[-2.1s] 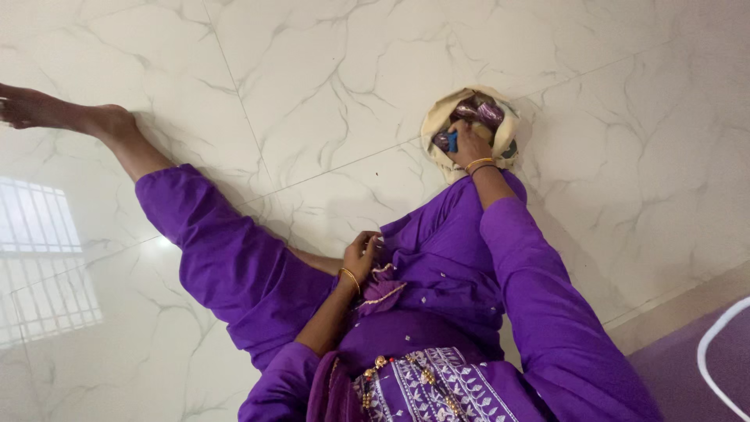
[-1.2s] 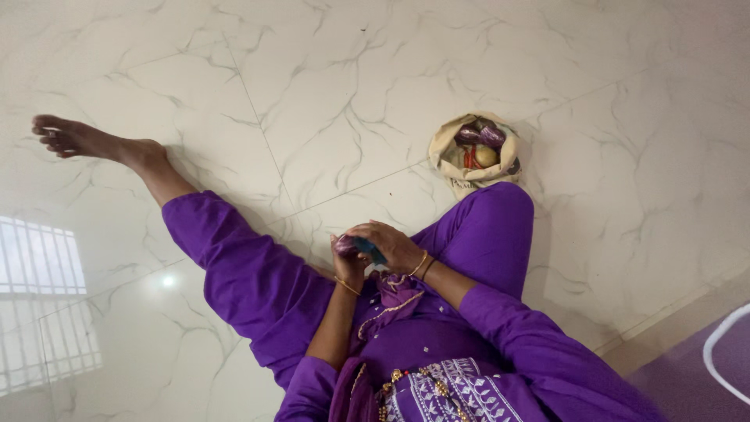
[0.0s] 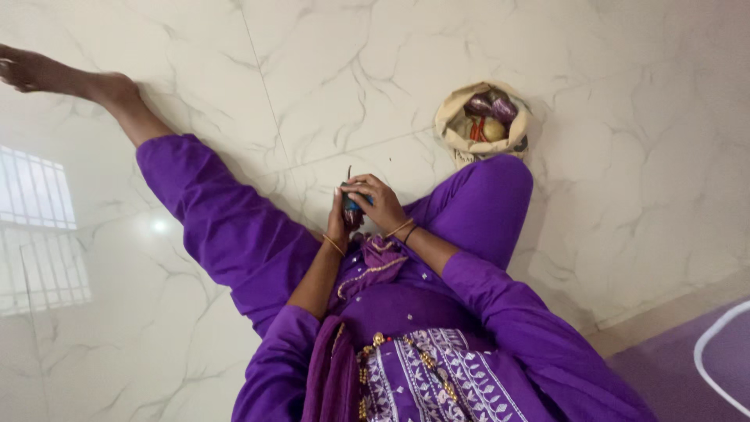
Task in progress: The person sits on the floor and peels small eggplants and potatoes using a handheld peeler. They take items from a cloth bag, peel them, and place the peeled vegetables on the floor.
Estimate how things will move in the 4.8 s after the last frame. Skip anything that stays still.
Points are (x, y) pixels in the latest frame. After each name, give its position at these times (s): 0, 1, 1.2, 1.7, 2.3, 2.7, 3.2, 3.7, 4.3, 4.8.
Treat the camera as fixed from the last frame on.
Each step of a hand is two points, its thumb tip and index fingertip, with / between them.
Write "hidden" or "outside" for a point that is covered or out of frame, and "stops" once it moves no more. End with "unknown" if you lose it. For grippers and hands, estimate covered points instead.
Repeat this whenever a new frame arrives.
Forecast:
small blue cloth-like scrubber: (356, 203) (361, 187) (359, 176) (361, 187) (347, 203) (361, 186) (360, 180) (361, 191) stops
striped long-stemmed eggplant: (352, 215) (365, 197) (370, 196) (365, 205) (348, 209) (354, 209) (357, 203) (354, 208) stops
left hand: (336, 190)/(357, 197) (350, 177)/(369, 194) (355, 180)/(369, 187) (351, 185)/(370, 201) (330, 189)/(353, 203) (336, 192)/(355, 201) (341, 186)/(363, 194) (345, 190)/(356, 204) (342, 193)/(358, 204) (343, 194)/(358, 194)
right hand: (351, 196)/(344, 185) (366, 186)/(354, 176) (367, 183)/(360, 171) (359, 189)/(354, 180) (355, 204)/(347, 195) (364, 190)/(361, 180) (367, 192)/(361, 176) (365, 197)/(358, 185) stops

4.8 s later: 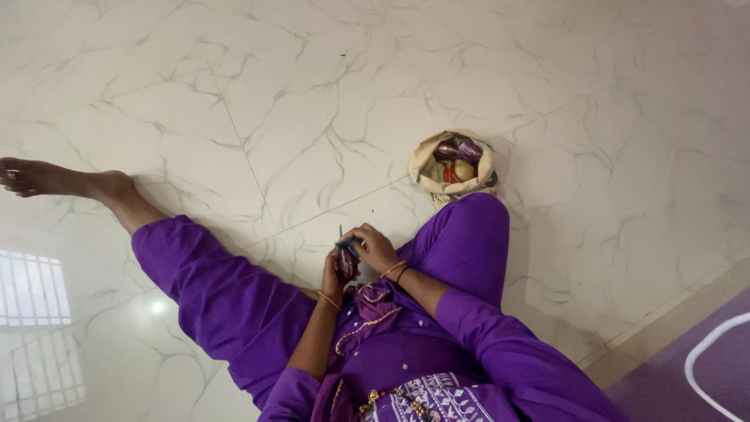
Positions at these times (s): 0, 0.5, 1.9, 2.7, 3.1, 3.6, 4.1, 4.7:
small blue cloth-like scrubber: (348, 245) (347, 252) (345, 236) (345, 239) (333, 252) stops
striped long-stemmed eggplant: (346, 263) (330, 250) (349, 255) (330, 243) (327, 243) (325, 245) (328, 245) (330, 257)
left hand: (332, 249)/(346, 247) (334, 246)/(328, 242) (332, 250)/(346, 247) (322, 241)/(334, 241) (315, 243)/(334, 242) (309, 244)/(335, 248) (314, 247)/(331, 243) (316, 249)/(331, 244)
right hand: (352, 245)/(344, 240) (350, 251)/(347, 242) (352, 243)/(352, 235) (345, 244)/(347, 234) (338, 251)/(336, 243) (338, 257)/(334, 248) (339, 252)/(337, 241) (340, 249)/(331, 242)

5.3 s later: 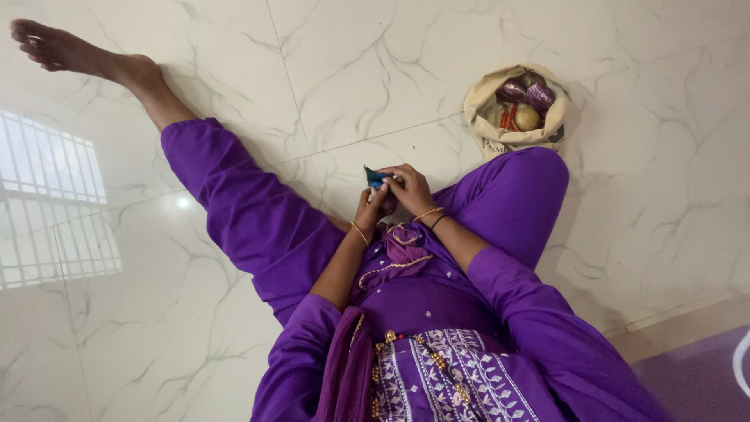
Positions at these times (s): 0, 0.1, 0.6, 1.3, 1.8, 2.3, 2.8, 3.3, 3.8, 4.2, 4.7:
small blue cloth-like scrubber: (375, 178) (374, 182) (371, 187) (375, 187) (378, 187) (400, 159) (538, 84) (543, 89) (506, 120) (391, 189) (390, 185)
striped long-stemmed eggplant: (382, 199) (366, 192) (361, 196) (367, 184) (367, 187) (359, 181) (316, 160) (305, 168) stops
small round purple eggplant: (540, 95) (540, 95) (540, 95) (540, 95) (540, 95) (540, 95) (539, 92) (539, 89) (493, 109) (370, 196) (382, 199)
left hand: (381, 186)/(382, 189) (376, 183)/(371, 182) (351, 177)/(363, 186) (351, 176)/(375, 178) (357, 176)/(373, 178) (360, 176)/(353, 173) (328, 168)/(311, 149) (309, 173)/(289, 161) (392, 185)/(404, 181) (359, 182)/(368, 176) (372, 184)/(385, 186)
right hand: (387, 181)/(380, 171) (385, 185)/(378, 174) (378, 188)/(370, 177) (383, 187)/(370, 175) (387, 188)/(385, 178) (409, 163)/(408, 144) (523, 100)/(537, 76) (526, 101)/(552, 80) (478, 120)/(501, 104) (379, 205)/(381, 178) (390, 184)/(391, 170)

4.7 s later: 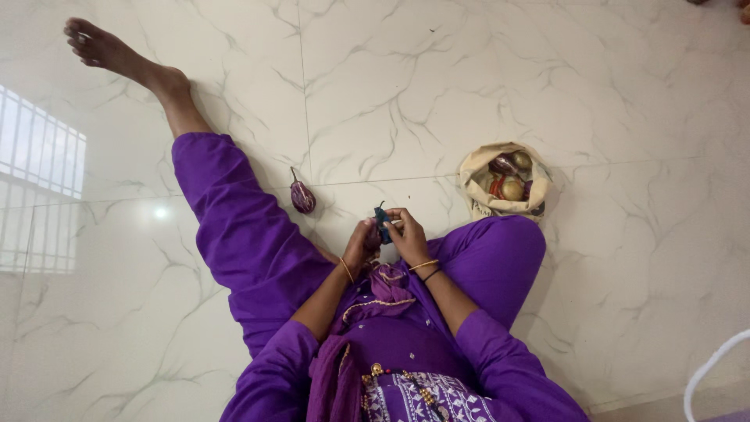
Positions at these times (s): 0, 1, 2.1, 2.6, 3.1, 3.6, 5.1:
left hand: (366, 221)/(376, 225) (358, 219)/(374, 235) (370, 220)/(377, 229) (374, 225)/(361, 222) (369, 221)/(379, 230) (374, 223)/(375, 227) (357, 210)/(378, 218)
right hand: (384, 222)/(387, 211) (376, 224)/(372, 214) (384, 219)/(383, 209) (383, 223)/(382, 212) (389, 219)/(388, 211) stops

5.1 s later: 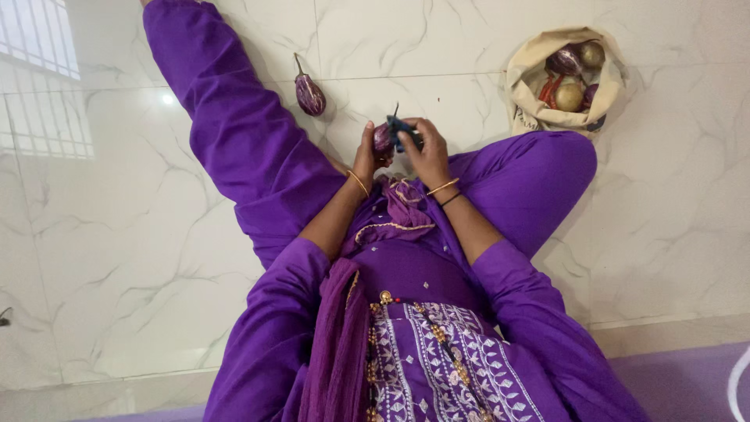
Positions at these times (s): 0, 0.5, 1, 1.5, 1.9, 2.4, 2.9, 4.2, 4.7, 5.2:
small blue cloth-like scrubber: (402, 131) (385, 148) (400, 133) (405, 129) (480, 102) (552, 91) hidden (376, 170) (394, 157) (393, 149)
small round purple eggplant: (383, 141) (376, 128) (358, 104) (334, 102) (331, 98) (314, 101) stops
dark glossy eggplant: (565, 61) (565, 61) (565, 61) (565, 61) (565, 61) (565, 61) (553, 76) (378, 149) (385, 175) (384, 174)
left hand: (369, 124)/(393, 135) (362, 123)/(377, 132) (368, 115)/(346, 111) (348, 114)/(338, 84) (341, 115)/(328, 86) (339, 113)/(313, 73) (404, 195)/(411, 161) (361, 143)/(376, 139) (371, 150)/(389, 155) (370, 150)/(383, 154)
right hand: (401, 134)/(403, 124) (382, 151)/(381, 137) (401, 135)/(404, 124) (406, 131)/(410, 119) (483, 106)/(486, 81) (551, 94)/(579, 58) (553, 95)/(565, 67) (381, 172)/(376, 159) (393, 161)/(390, 146) (393, 157)/(388, 140)

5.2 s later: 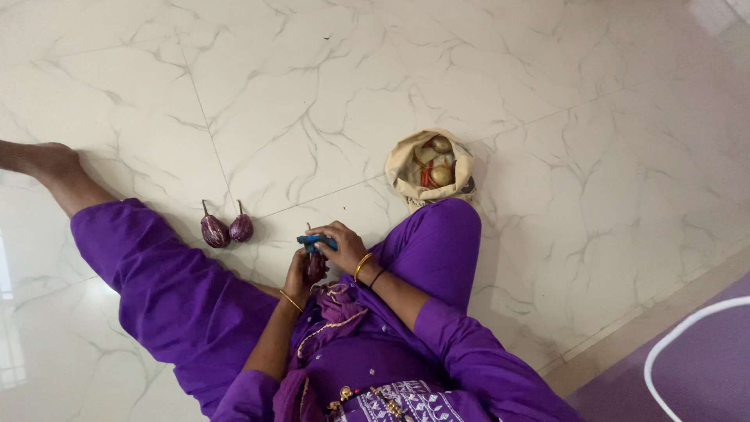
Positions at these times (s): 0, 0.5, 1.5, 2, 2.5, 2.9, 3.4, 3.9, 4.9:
small blue cloth-like scrubber: (315, 241) (320, 244) (322, 238) (319, 240) (320, 241) (314, 235) (314, 244) (309, 261) (311, 243)
dark glossy eggplant: (315, 264) (317, 264) (309, 252) (313, 253) (317, 260) (310, 256) (306, 258) (295, 243) (311, 261)
left hand: (302, 250)/(316, 249) (305, 247)/(321, 256) (308, 248)/(314, 246) (296, 246)/(312, 245) (309, 241)/(322, 254) (296, 245)/(317, 250) (296, 243)/(312, 251) (289, 241)/(302, 248) (303, 242)/(320, 248)
right hand: (318, 248)/(309, 235) (317, 247)/(308, 238) (324, 244)/(312, 228) (322, 245)/(313, 235) (319, 243)/(312, 234) (313, 240)/(314, 229) (312, 245)/(309, 235) (309, 266)/(301, 256) (318, 248)/(313, 241)

